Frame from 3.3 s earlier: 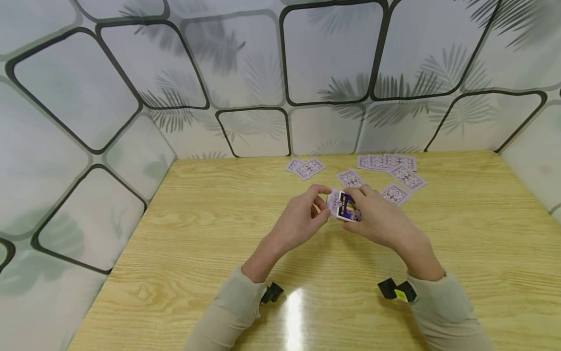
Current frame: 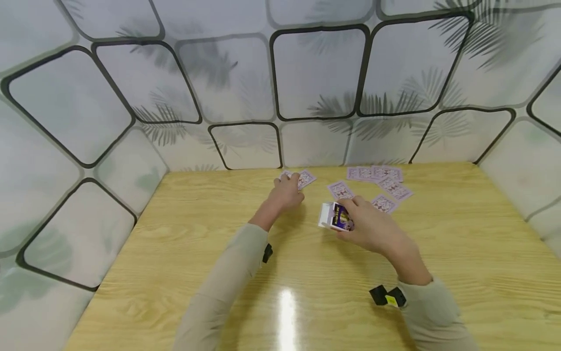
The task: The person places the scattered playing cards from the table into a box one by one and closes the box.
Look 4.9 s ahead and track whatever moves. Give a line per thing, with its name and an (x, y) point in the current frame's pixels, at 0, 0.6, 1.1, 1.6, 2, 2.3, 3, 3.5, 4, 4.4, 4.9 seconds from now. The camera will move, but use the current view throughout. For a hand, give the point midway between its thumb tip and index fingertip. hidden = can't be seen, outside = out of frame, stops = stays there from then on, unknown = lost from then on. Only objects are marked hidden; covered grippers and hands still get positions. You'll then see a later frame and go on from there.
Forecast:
purple-backed playing card: (303, 180) (300, 187) (294, 203) (293, 223) (291, 232) (286, 224) (291, 197) (288, 216) (313, 205) stops
left hand: (300, 184) (295, 194) (289, 206) (284, 226) (284, 235) (283, 227) (283, 191) (292, 194) (299, 204) stops

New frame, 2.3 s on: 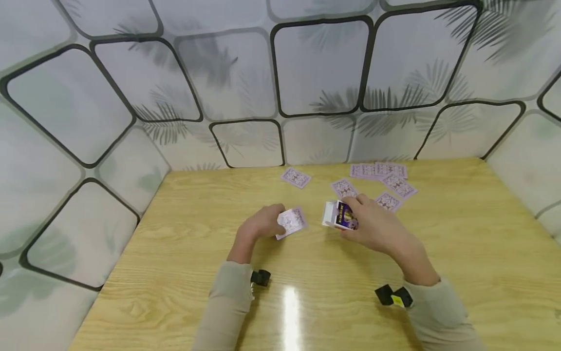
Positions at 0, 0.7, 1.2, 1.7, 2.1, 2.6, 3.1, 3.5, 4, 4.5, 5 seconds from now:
purple-backed playing card: (289, 222) (294, 195) (291, 214) (316, 203) (315, 203) (316, 206) (316, 209) (316, 210) (314, 212) (317, 207) (317, 197)
left hand: (286, 225) (285, 189) (295, 191) (302, 202) (304, 204) (304, 202) (306, 201) (306, 203) (307, 204) (306, 196) (308, 190)
right hand: (341, 217) (339, 218) (339, 218) (339, 219) (338, 218) (339, 218) (339, 218) (340, 218) (338, 219) (337, 214) (335, 207)

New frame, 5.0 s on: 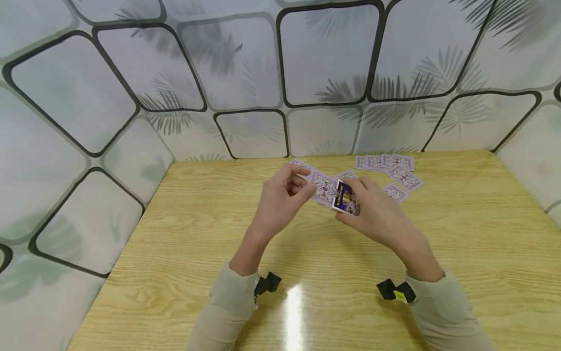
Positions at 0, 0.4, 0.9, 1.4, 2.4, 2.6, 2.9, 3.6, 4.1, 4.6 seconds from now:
purple-backed playing card: (300, 167) (300, 167) (300, 167) (300, 167) (300, 167) (300, 167) (300, 167) (297, 184) (286, 204) (282, 218)
left hand: (312, 181) (318, 184) (323, 185) (327, 192) (318, 183) (303, 182) (295, 179) (295, 191) (283, 202) (279, 209)

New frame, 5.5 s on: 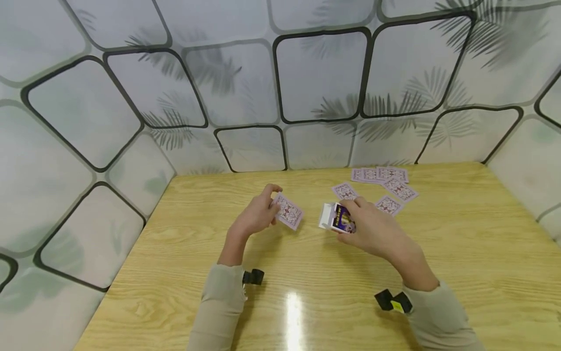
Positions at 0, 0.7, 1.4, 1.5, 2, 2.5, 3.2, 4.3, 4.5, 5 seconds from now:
purple-backed playing card: (287, 211) (296, 203) (304, 198) (305, 199) (311, 204) (314, 208) (320, 209) (325, 213) stops
left hand: (282, 196) (287, 189) (291, 187) (293, 188) (300, 195) (300, 198) (307, 200) (313, 205) (314, 205) (318, 210)

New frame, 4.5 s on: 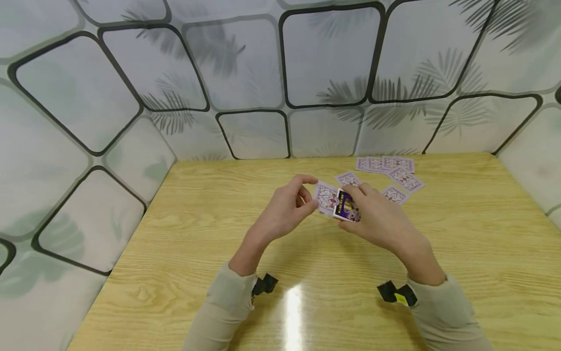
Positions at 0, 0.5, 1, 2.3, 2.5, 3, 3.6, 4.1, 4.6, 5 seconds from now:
purple playing card box: (346, 206) (346, 205) (347, 206) (350, 198) (352, 192) (356, 186) (340, 182) (311, 181) (305, 182) (303, 181)
left hand: (318, 192) (322, 197) (325, 203) (334, 223) (329, 215) (339, 202) (332, 184) (313, 180) (308, 180) (307, 179)
right hand: (340, 207) (341, 207) (341, 207) (344, 199) (347, 191) (351, 183) (342, 185) (326, 193) (319, 195) (318, 197)

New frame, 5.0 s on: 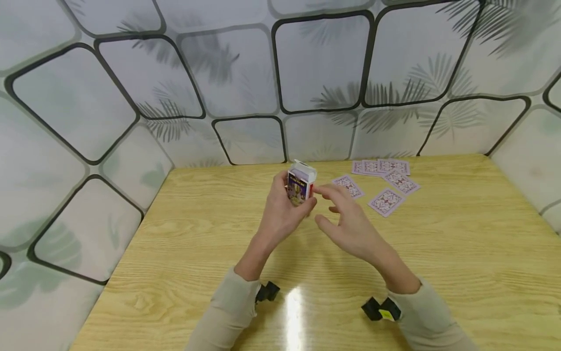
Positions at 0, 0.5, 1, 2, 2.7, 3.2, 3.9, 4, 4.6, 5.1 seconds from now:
purple playing card box: (299, 186) (297, 189) (299, 192) (297, 191) (297, 192) (299, 193) (301, 194) (301, 194) (307, 200) (317, 207)
purple-backed playing card: (386, 202) (386, 202) (384, 202) (383, 215) (387, 220) (384, 213) (381, 192) (380, 188) (363, 178) (352, 182)
left hand: (303, 184) (300, 187) (302, 190) (300, 189) (301, 190) (302, 191) (304, 193) (304, 194) (310, 199) (321, 208)
right hand: (314, 202) (361, 192) (383, 198) (388, 214) (394, 222) (394, 201) (395, 183) (394, 181) (381, 173) (368, 178)

